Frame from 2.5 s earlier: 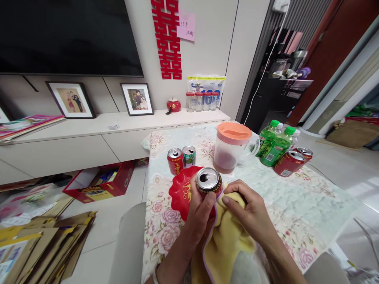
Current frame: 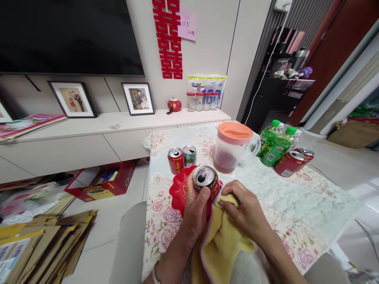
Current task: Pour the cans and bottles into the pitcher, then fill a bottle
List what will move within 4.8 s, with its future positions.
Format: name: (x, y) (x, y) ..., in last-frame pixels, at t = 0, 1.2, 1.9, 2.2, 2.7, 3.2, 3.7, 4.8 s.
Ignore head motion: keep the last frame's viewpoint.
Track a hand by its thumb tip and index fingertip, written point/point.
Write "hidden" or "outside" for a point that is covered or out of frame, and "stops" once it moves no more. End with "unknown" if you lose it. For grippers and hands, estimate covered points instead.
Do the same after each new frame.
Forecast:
red drink can with dark rim: (206, 182) (210, 184) (206, 183) (210, 184) (215, 184) (214, 186) (221, 193) (213, 187)
yellow cloth: (223, 239) (225, 235) (225, 237) (223, 239) (225, 236) (218, 245) (221, 240) (217, 246)
left hand: (207, 186)/(202, 173) (212, 188)/(207, 173) (210, 190)/(204, 173) (216, 190)/(208, 175) (212, 188)/(211, 174) (217, 192)/(211, 178) (219, 204)/(215, 176) (209, 191)/(201, 175)
right hand: (224, 199)/(222, 197) (227, 193)/(229, 190) (225, 196)/(225, 194) (225, 197)/(228, 194) (232, 192)/(233, 188) (229, 203)/(223, 200) (237, 184)/(234, 177) (217, 208)/(230, 175)

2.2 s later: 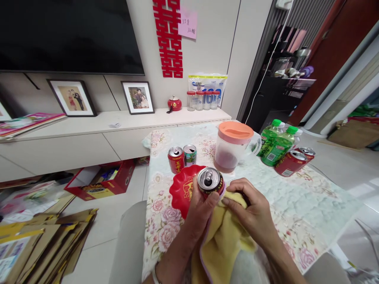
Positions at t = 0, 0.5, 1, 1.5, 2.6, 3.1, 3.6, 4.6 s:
red drink can with dark rim: (211, 184) (216, 184) (215, 185) (222, 192) (214, 186) (212, 187) (218, 196) (212, 216)
yellow cloth: (224, 239) (226, 235) (219, 245) (222, 240) (217, 246) (219, 245) (225, 254) (239, 260)
left hand: (216, 190)/(209, 175) (213, 187)/(212, 174) (217, 192)/(212, 178) (220, 203)/(216, 176) (210, 190)/(202, 175) (206, 192)/(200, 175) (230, 209)/(210, 180) (231, 236)/(199, 186)
right hand: (225, 196)/(229, 193) (232, 192)/(234, 188) (230, 202)/(224, 200) (238, 183)/(235, 176) (218, 208)/(231, 175) (219, 217)/(221, 173) (234, 219)/(223, 182) (239, 203)/(209, 195)

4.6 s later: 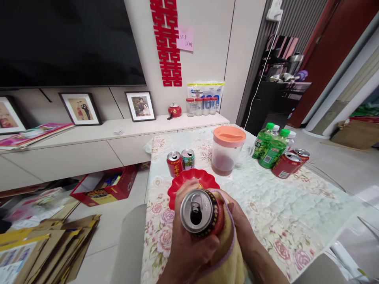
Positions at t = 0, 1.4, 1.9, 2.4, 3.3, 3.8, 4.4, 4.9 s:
red drink can with dark rim: (203, 213) (201, 217) (197, 210) (210, 224) (212, 220) (220, 246) (200, 216) (206, 230)
yellow cloth: (226, 254) hidden (220, 251) (224, 253) (232, 258) (247, 256) (228, 254) (236, 260)
left hand: (217, 229)/(192, 187) (219, 225)/(196, 190) (210, 212)/(183, 190) (226, 239)/(207, 198) (240, 254)/(213, 196) (237, 261)/(223, 216) (212, 224)/(191, 189) (220, 232)/(211, 206)

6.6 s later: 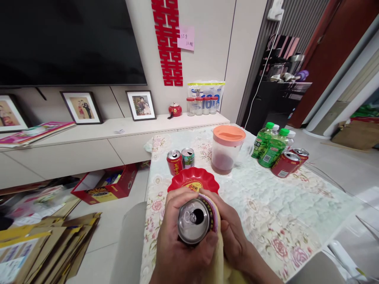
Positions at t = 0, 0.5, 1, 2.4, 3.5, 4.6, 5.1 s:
red drink can with dark rim: (196, 220) (193, 227) (198, 230) (180, 210) (181, 213) (181, 212) (194, 217)
yellow cloth: (218, 256) (224, 256) (226, 252) (209, 255) (214, 256) (220, 248) (213, 254)
left hand: (215, 222)/(200, 200) (210, 242)/(197, 203) (221, 240)/(203, 203) (192, 217)/(165, 186) (181, 221)/(158, 190) (197, 212)/(169, 191) (213, 229)/(187, 193)
right hand: (219, 226)/(201, 194) (215, 208)/(191, 209) (215, 197)/(198, 208) (206, 211)/(192, 196) (202, 210)/(204, 206) (216, 206)/(219, 205) (223, 225)/(213, 206)

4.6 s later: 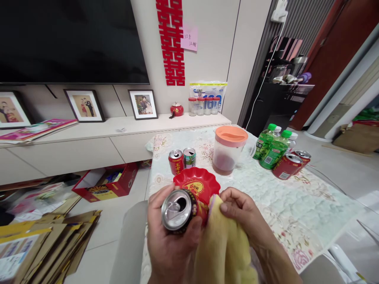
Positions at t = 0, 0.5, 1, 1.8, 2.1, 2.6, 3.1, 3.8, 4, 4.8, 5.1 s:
red drink can with dark rim: (184, 211) (197, 216) (196, 226) (207, 223) (205, 227) (195, 221) (190, 208) (216, 230) (213, 235) (198, 210) (213, 219)
yellow cloth: (222, 248) (216, 254) (225, 257) (229, 254) (229, 257) (222, 254) (214, 252) (239, 255) (239, 263) (219, 256) (233, 262)
left hand: (200, 212)/(171, 190) (216, 229)/(189, 192) (218, 240)/(182, 193) (224, 235)/(205, 196) (226, 242)/(200, 200) (207, 247)/(184, 195) (207, 210)/(184, 187) (234, 242)/(217, 202) (232, 245)/(208, 201) (215, 215)/(188, 186) (227, 227)/(209, 191)
right hand: (218, 206)/(221, 205) (225, 225)/(216, 205) (211, 195)/(204, 209) (233, 216)/(224, 210) (218, 203)/(208, 207) (212, 202)/(192, 205) (211, 200)/(198, 199) (222, 196)/(208, 207) (212, 199)/(208, 216) (217, 198)/(204, 205) (232, 204)/(215, 192)

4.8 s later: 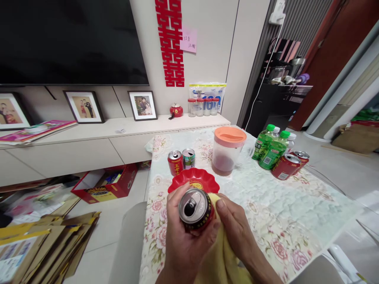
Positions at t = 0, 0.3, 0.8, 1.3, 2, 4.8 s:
red drink can with dark rim: (197, 211) (212, 220) (217, 242) (187, 230) (181, 200) (310, 171)
yellow cloth: (218, 256) (232, 262) (244, 268) (227, 264) (214, 260) (214, 235)
left hand: (214, 215)/(187, 187) (226, 228)/(208, 192) (238, 257)/(218, 208) (213, 238)/(174, 195) (200, 199)/(168, 178) (198, 195)/(196, 179)
right hand: (216, 199)/(203, 206) (230, 204)/(214, 192) (211, 200)/(209, 222) (194, 217)/(189, 226) (208, 217)/(203, 216) unknown

